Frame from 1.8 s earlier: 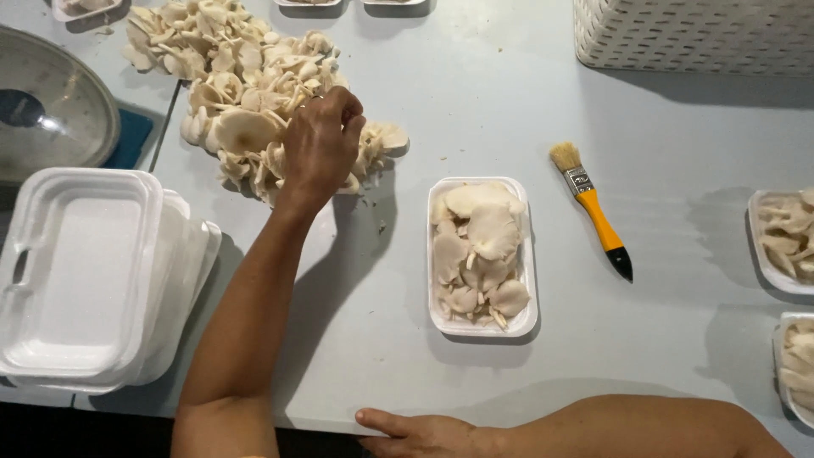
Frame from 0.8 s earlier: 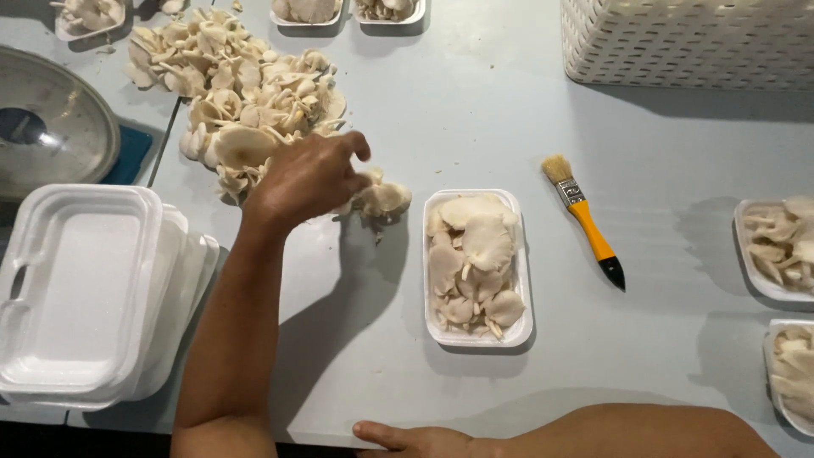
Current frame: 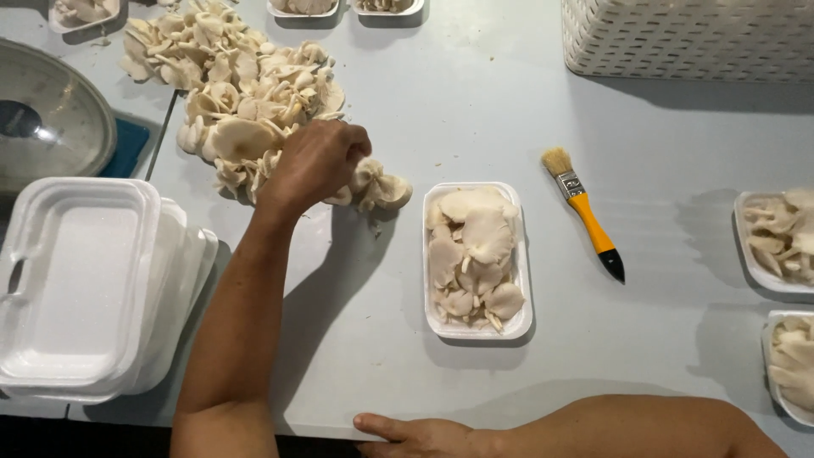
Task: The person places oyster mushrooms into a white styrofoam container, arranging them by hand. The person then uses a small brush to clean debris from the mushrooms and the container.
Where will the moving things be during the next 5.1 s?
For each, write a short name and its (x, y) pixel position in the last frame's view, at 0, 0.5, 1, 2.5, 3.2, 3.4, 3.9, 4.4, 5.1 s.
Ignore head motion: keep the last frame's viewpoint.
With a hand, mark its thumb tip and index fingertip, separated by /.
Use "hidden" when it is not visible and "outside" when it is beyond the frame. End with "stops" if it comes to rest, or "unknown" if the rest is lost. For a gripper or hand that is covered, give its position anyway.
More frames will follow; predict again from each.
yellow-handled brush: (584, 210) (584, 210) (584, 210) hidden (585, 210) (581, 207) (536, 174) (585, 107) (601, 105)
greyish oyster mushroom piece: hidden (356, 158) hidden (485, 300) stops
small white mushroom piece: hidden hidden (368, 174) (372, 166) (384, 143) (430, 189) (423, 185) (443, 207) (434, 217)
left hand: (353, 148)/(367, 153) (353, 171)/(360, 163) (507, 302)/(514, 301) (369, 191)/(375, 167) (385, 149)/(390, 133) (424, 193)/(440, 175) (409, 191)/(409, 163) (428, 211)/(434, 196) (402, 210)/(420, 196)
right hand: outside outside outside/(372, 454) (487, 210)/(478, 167) (603, 216)/(602, 223) (582, 225)/(596, 218) (553, 201)/(546, 167) (606, 142)/(592, 109) (640, 134)/(622, 96)

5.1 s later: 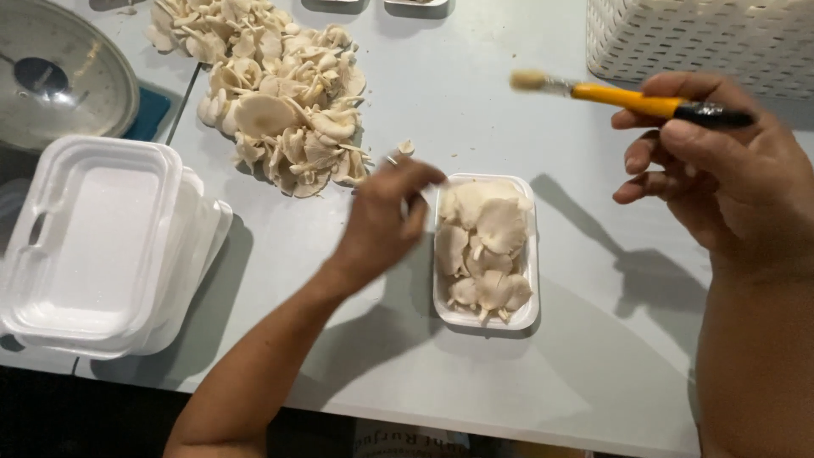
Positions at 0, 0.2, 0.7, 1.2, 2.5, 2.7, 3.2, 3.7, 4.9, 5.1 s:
yellow-handled brush: (630, 99) (655, 89) (619, 111) (575, 137) (551, 156) (640, 107) (659, 186) (600, 289) (647, 226) (620, 356)
small round-capped oyster mushroom: hidden hidden (366, 162) (395, 159) (423, 159) (433, 178) (463, 280) (467, 277) (461, 277) (461, 277)
left hand: (419, 195)/(439, 182) (360, 151)/(376, 130) (395, 178)/(389, 171) (382, 157)/(384, 152) (419, 164)/(415, 127) (428, 181)/(436, 148) (455, 278)/(460, 287) (453, 250)/(450, 260) (477, 267)/(482, 255) (386, 204)/(383, 195)
right hand: (666, 130)/(649, 92) (679, 102)/(683, 78) (649, 110)/(646, 107) (613, 147)/(602, 128) (588, 155)/(581, 137) (658, 116)/(661, 98) (728, 202)/(706, 170) (633, 301)/(607, 289) (664, 252)/(651, 230) (653, 359)/(621, 345)

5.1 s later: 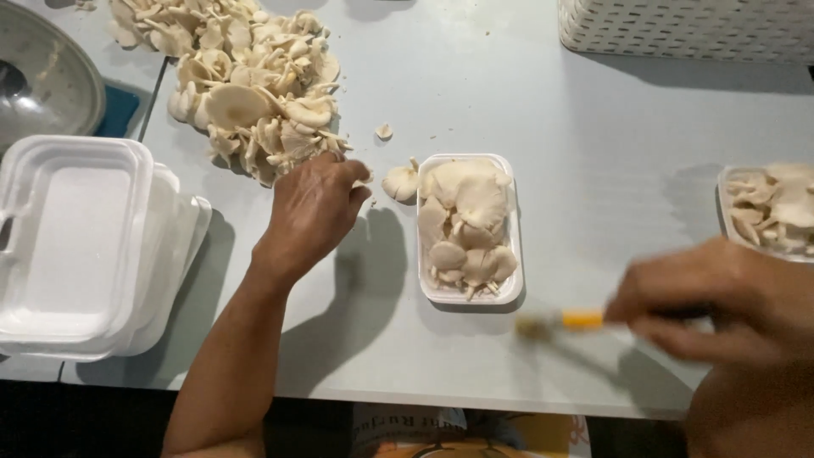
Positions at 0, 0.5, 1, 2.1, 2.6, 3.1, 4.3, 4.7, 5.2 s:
yellow-handled brush: (604, 318) (653, 195) (591, 126) (694, 32) (698, 43) (684, 56) (511, 104) (504, 100) (577, 57)
cream oyster mushroom with short stem: (401, 183) (401, 183) (401, 183) (401, 183) (401, 183) (401, 183) (423, 97) (422, 78) (441, 125)
tiny mushroom cap: (384, 131) (384, 131) (385, 119) (511, 179) (508, 178) hidden hidden hidden hidden
left hand: (368, 187)/(365, 179) (328, 196)/(329, 217) (388, 116)/(384, 123) (505, 163)/(530, 173) (499, 181)/(494, 194) (480, 104)/(479, 107) (407, 110)/(412, 98) (404, 94)/(409, 85) (424, 121)/(432, 114)
right hand: (635, 318)/(604, 308) (669, 187)/(664, 186) (607, 134)/(612, 117) (709, 26)/(717, 21) (715, 28)/(724, 29) (703, 35)/(711, 38) (543, 96)/(535, 90) (539, 105)/(536, 87) (597, 67)/(599, 51)

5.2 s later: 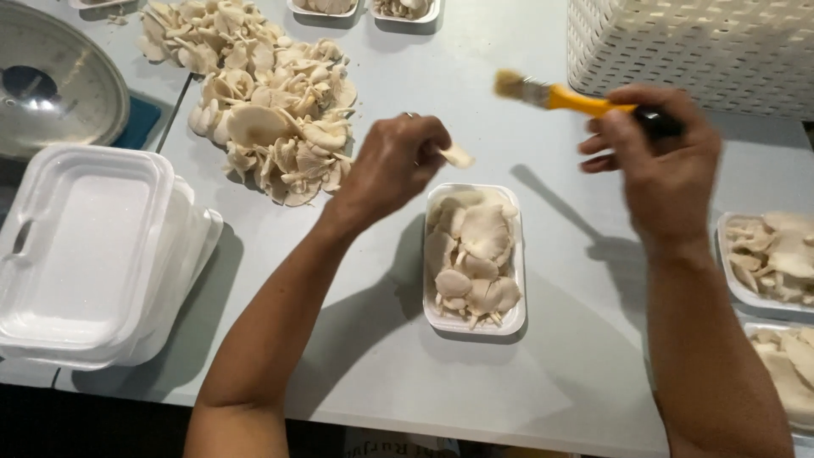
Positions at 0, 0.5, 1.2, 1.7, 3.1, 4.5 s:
yellow-handled brush: (588, 104) (626, 95) (628, 99) (620, 105) (582, 119) (638, 105)
cream oyster mushroom with short stem: (454, 156) (477, 202) (466, 202) stops
large round oyster mushroom: (257, 125) (257, 125) (257, 125) (264, 106) (436, 162) (467, 227)
left hand: (438, 151)/(446, 145) (488, 191)/(472, 211) (447, 156)/(446, 147) (239, 105)/(243, 107) (427, 154)/(421, 168) (303, 102)/(307, 103)
right hand: (607, 115)/(609, 100) (658, 99)/(656, 84) (660, 99)/(660, 85) (651, 103)/(647, 91) (605, 127)/(605, 110) (677, 104)/(674, 97)

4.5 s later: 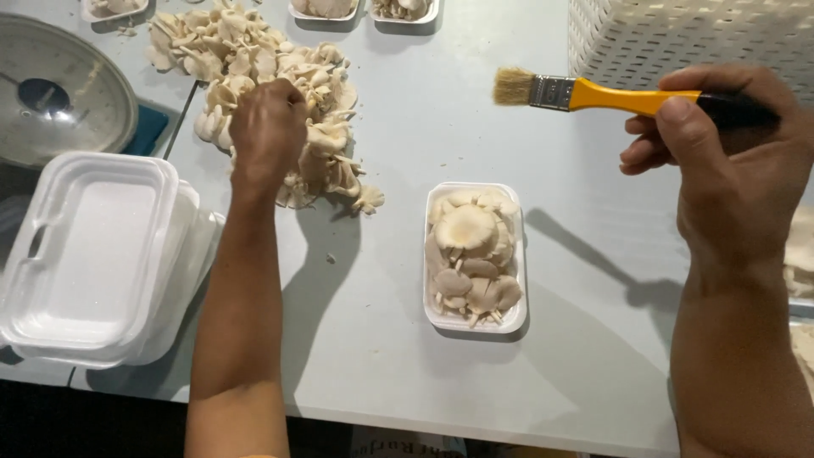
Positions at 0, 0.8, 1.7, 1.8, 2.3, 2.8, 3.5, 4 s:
yellow-handled brush: (630, 100) (617, 110) (640, 104) (655, 99) (649, 105) (649, 105) (666, 98) (677, 91)
fan-shaped oyster mushroom: hidden (336, 132) (392, 124) (420, 151) (487, 267) (490, 260) (480, 261) (480, 261)
small button-like mushroom piece: hidden hidden hidden hidden (391, 149) (391, 149) (391, 149) (433, 150)
left hand: (302, 108)/(307, 108) (319, 130)/(328, 127) (386, 116)/(384, 104) (415, 139)/(415, 110) (475, 252)/(493, 249) (473, 249)/(510, 195) (412, 151)/(412, 126) (438, 152)/(447, 140)
right hand: (668, 98)/(666, 90) (649, 106)/(646, 97) (676, 98)/(677, 87) (693, 94)/(693, 83) (686, 99)/(687, 88) (691, 99)/(689, 88) (725, 91)/(721, 73) (738, 87)/(733, 67)

